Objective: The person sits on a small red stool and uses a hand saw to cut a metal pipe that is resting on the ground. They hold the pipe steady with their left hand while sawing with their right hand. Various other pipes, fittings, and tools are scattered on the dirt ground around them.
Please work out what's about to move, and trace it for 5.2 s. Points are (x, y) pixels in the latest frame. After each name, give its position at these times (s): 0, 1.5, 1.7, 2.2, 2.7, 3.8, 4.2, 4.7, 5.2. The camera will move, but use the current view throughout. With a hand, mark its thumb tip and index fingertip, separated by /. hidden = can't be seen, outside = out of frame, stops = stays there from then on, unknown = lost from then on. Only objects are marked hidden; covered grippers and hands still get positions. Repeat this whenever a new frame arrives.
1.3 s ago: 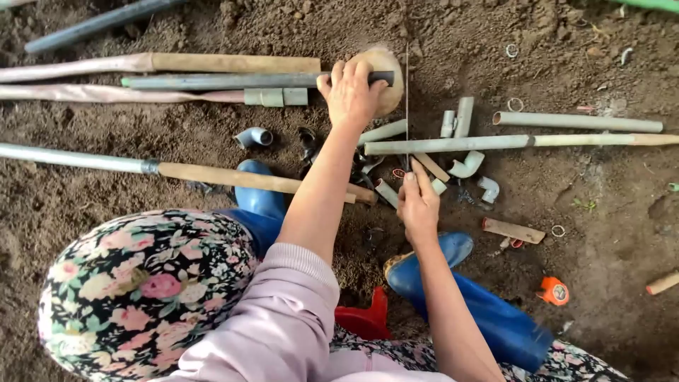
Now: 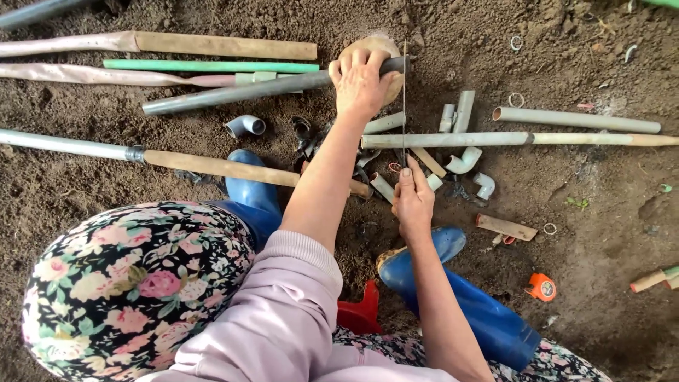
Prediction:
dark gray pipe: (276, 86) (283, 71) (283, 70) (278, 70) (274, 70) stops
hand saw: (404, 109) (418, 113) (420, 117) (411, 111) (408, 104) (409, 86) (409, 85) (409, 91) (408, 92)
left hand: (394, 73)/(386, 60) (404, 84)/(403, 73) (406, 76)/(400, 68) (409, 73)/(395, 69) (406, 72)/(394, 68) stops
right hand: (406, 170)/(411, 157) (417, 175)/(424, 160) (420, 175)/(425, 159) (412, 175)/(414, 161) (409, 166)/(412, 153) (410, 149)/(412, 136) (410, 148)/(412, 135) (408, 155)/(413, 142) (409, 156)/(414, 143)

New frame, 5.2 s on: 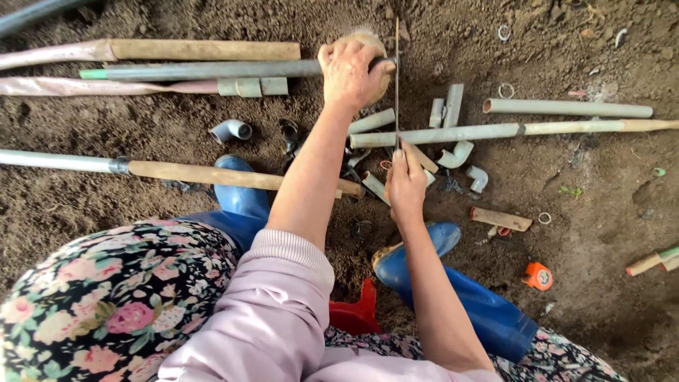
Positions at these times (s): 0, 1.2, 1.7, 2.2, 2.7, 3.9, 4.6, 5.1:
hand saw: (397, 88) (398, 94) (398, 85) (399, 73) (398, 73) (398, 74) (398, 62) (398, 66)
right hand: (400, 154)/(405, 140) (401, 159)/(406, 148) (399, 150)/(403, 136) (403, 137)/(407, 123) (400, 140)/(406, 128) (399, 142)/(406, 129) (399, 124)/(405, 111) (398, 131)/(405, 118)

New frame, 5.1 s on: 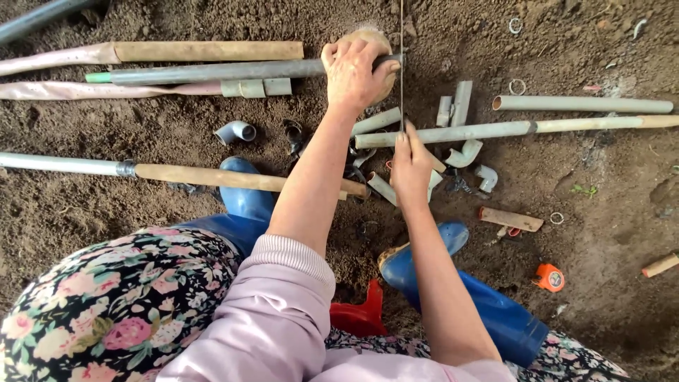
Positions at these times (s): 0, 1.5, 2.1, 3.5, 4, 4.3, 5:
hand saw: (402, 68) (404, 68) (402, 80) (405, 70) (404, 63) (405, 70) (405, 84)
right hand: (402, 135)/(409, 121) (404, 131)/(412, 117) (402, 150)/(411, 134) (406, 133)/(412, 118) (404, 128)/(411, 113) (403, 134)/(410, 118) (404, 151)/(413, 140)

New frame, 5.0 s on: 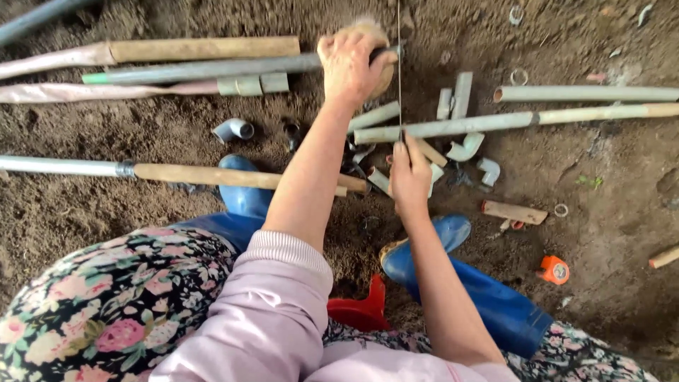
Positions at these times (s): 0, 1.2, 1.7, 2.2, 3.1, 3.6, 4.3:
hand saw: (400, 75) (399, 77) (398, 64) (399, 55) (400, 55) (397, 68) (398, 58)
right hand: (400, 145)/(410, 133) (400, 149)/(408, 134) (399, 136)/(408, 121) (401, 116)/(408, 103) (401, 121)/(411, 107) (398, 138)/(406, 127) (398, 127)/(407, 112)

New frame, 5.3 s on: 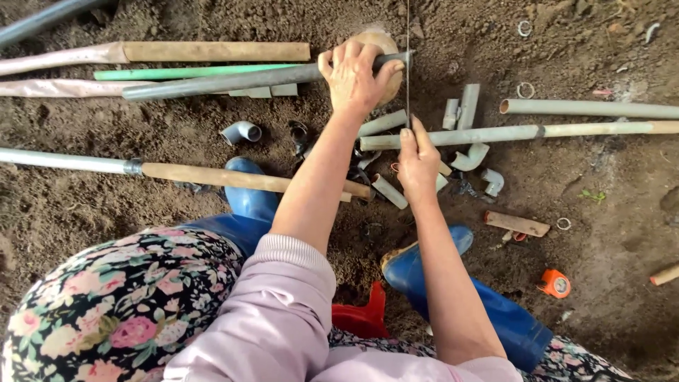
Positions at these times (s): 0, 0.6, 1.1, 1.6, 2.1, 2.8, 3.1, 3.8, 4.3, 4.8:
dark gray pipe: (267, 77) (271, 65) (269, 65) (276, 69) (260, 68) (283, 59) (284, 60) (280, 61) stops
hand saw: (408, 66) (410, 65) (410, 80) (416, 107) (412, 105) (420, 83) (417, 85) (416, 75) (417, 65) (418, 60)
left hand: (401, 60)/(379, 59) (402, 64)/(382, 55) (404, 64)/(381, 58) (408, 69)/(384, 59) (394, 62)/(387, 59) (412, 57)/(405, 50) stops
right hand: (406, 133)/(416, 118) (411, 135)/(419, 120) (405, 151)/(416, 133) (410, 157)/(415, 144) (414, 154)/(417, 139) (419, 148)/(424, 131) (415, 152)/(420, 138) (415, 132)/(421, 119) (415, 117)/(420, 106) (416, 120)/(423, 106)

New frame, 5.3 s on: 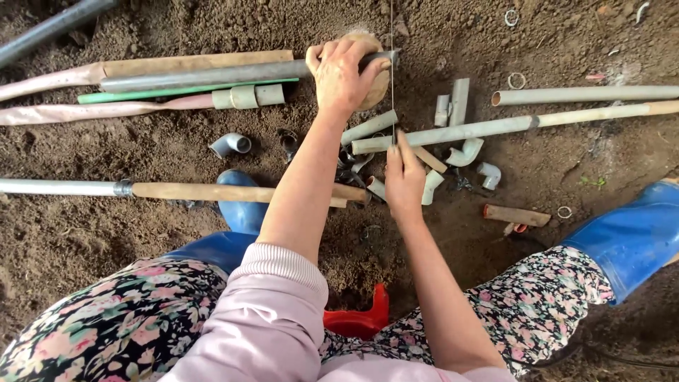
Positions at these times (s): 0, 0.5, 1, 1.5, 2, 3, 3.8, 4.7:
right hand: (393, 149)/(402, 130) (392, 153)/(404, 133) (395, 143)/(404, 125) (394, 124)/(403, 108) (396, 129)/(404, 112) (389, 153)/(399, 137) (390, 149)/(402, 131) (392, 156)/(402, 137)

